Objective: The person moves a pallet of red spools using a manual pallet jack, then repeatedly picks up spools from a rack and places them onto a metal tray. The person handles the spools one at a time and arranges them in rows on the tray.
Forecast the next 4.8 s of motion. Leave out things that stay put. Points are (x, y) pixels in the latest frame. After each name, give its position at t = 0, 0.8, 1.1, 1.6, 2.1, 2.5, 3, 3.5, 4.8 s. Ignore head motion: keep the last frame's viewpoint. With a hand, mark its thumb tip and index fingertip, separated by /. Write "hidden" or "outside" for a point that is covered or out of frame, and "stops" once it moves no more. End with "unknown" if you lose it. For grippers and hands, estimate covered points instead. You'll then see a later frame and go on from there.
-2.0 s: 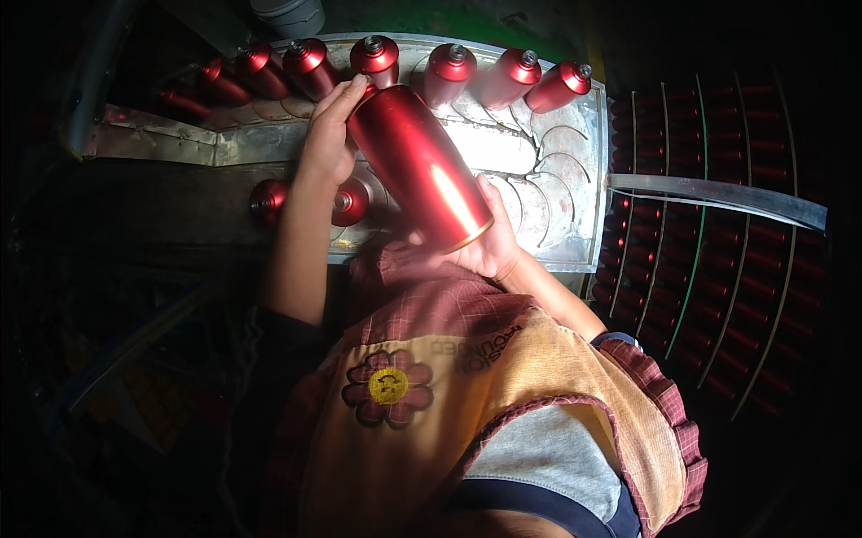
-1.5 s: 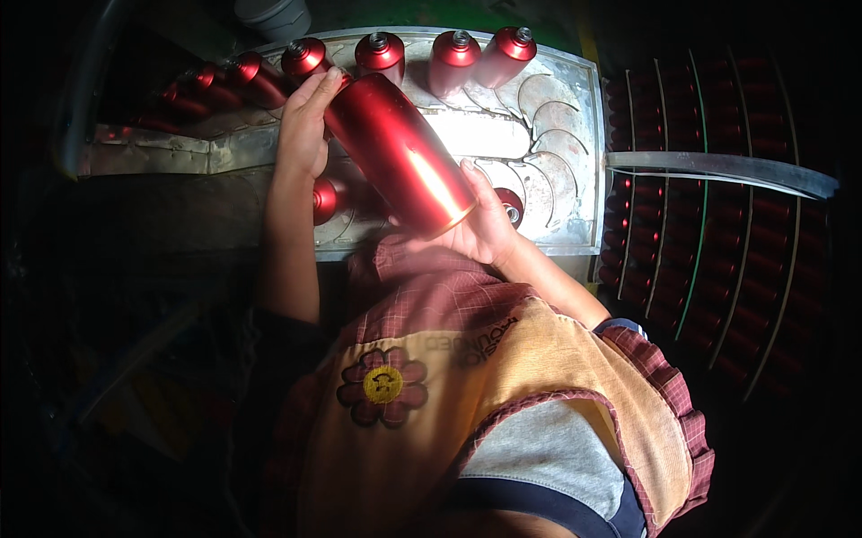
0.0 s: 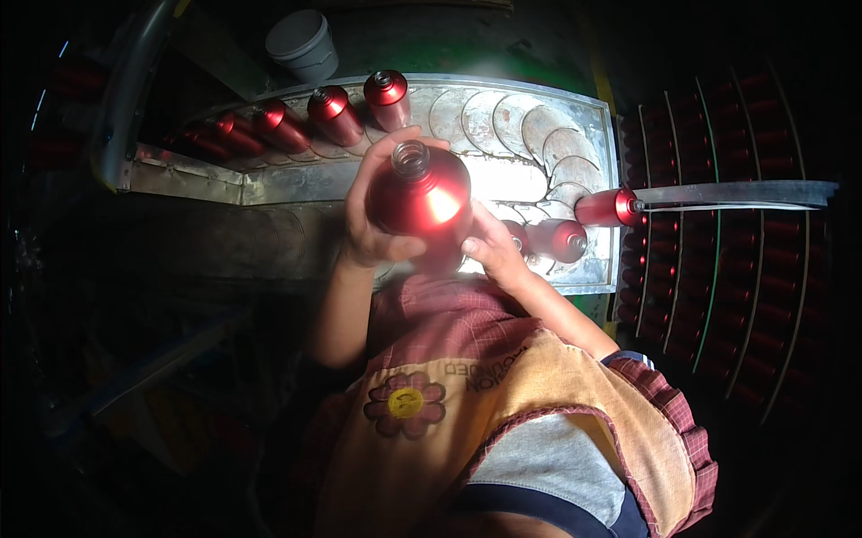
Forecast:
red metallic bottle: (423, 202) (487, 202) (497, 207) (509, 202) (552, 201) (552, 192) (545, 192) (546, 187) (442, 298)
left hand: (424, 250)/(413, 128) (456, 154)/(460, 125) (441, 139)/(491, 136) (445, 136)/(507, 140) (506, 132)/(547, 148) (534, 117)/(536, 129) (547, 155)/(529, 135) (561, 193)/(536, 130) (425, 348)/(378, 307)
right hand: (457, 245)/(447, 187) (520, 196)/(484, 187) (539, 176)/(487, 184) (549, 179)/(504, 189) (581, 189)/(528, 193) (582, 186)/(532, 186) (572, 183)/(525, 188) (575, 182)/(533, 180) (493, 292)/(427, 281)

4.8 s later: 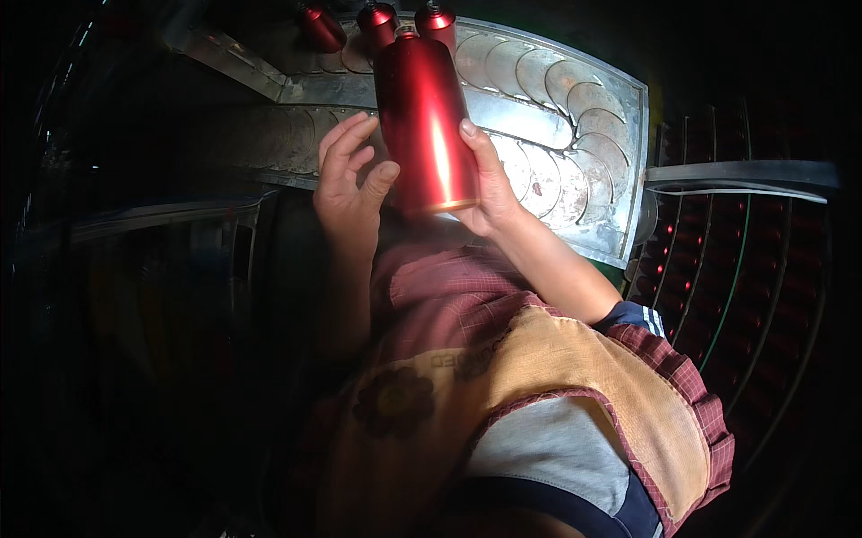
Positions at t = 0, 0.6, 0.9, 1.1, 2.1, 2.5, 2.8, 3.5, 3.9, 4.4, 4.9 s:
red metallic bottle: (426, 126) (445, 177) (503, 167) (544, 156) (586, 199) (576, 264) (569, 282) (533, 260) (533, 238) (523, 212) (466, 223)
left hand: (398, 157)/(365, 115) (414, 284)/(403, 290) (448, 275)/(441, 270) (460, 279)/(443, 268) (484, 333)/(522, 260) (528, 343)/(464, 278) (522, 343)/(446, 311) (484, 326)/(396, 305) (475, 329)/(437, 279) (474, 302)/(434, 224) (379, 318)/(337, 284)
right hand: (471, 117)/(416, 120) (499, 186)/(424, 179) (569, 175)/(461, 150) (586, 157)/(518, 126) (629, 269)/(575, 194) (675, 294)/(617, 174) (653, 312)/(636, 212) (623, 276)/(586, 173) (625, 243)/(575, 150) (614, 184)/(538, 130) (537, 174)/(472, 154)

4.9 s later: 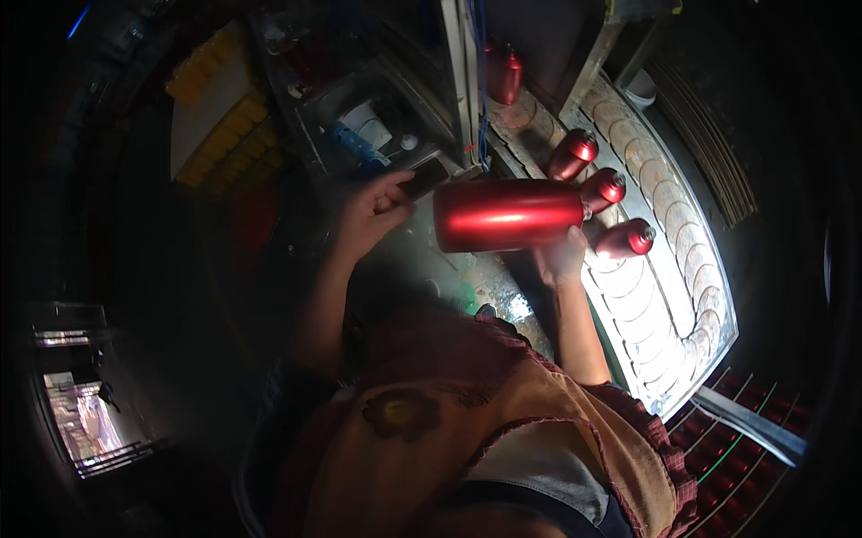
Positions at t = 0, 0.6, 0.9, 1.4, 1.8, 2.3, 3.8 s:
red metallic bottle: (509, 215) (329, 104) (311, 55) (321, 83) (316, 83) (325, 84) (744, 225)
left hand: (413, 212)/(412, 173) (319, 151)/(320, 146) (320, 179)/(327, 173) (352, 155)/(340, 145) (330, 103)/(313, 90) (334, 94)/(315, 83) (744, 213)/(758, 220)
right hand: (571, 225)/(552, 187) (337, 105)/(367, 70) (311, 58)/(328, 36) (330, 82)/(325, 59) (308, 85)/(312, 70) (348, 71)/(360, 62) (674, 487)/(677, 484)

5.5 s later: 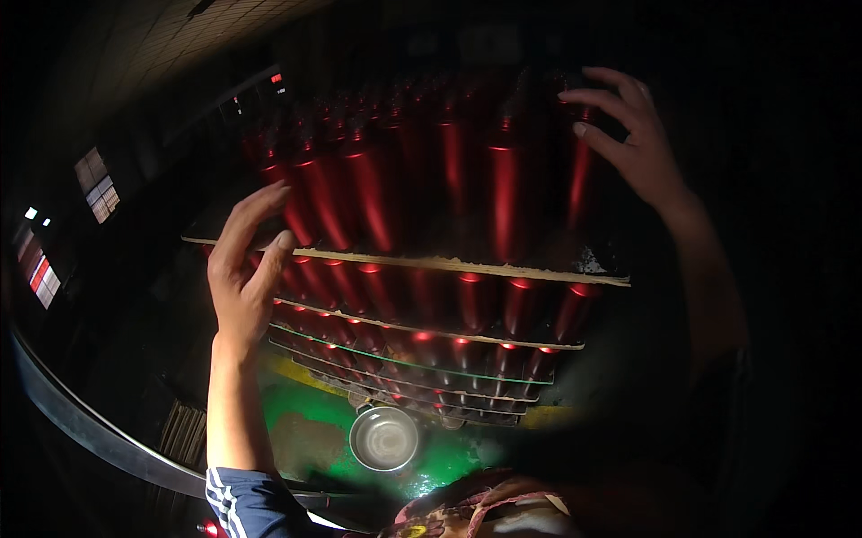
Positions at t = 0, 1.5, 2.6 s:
red metallic bottle: (288, 202) (297, 373) outside
red metallic bottle: (576, 168) (356, 336) (457, 490)
left hand: (279, 255)/(277, 216) (295, 376)/(316, 370) outside
right hand: (577, 135)/(568, 102) (362, 337)/(344, 341) (438, 484)/(416, 492)

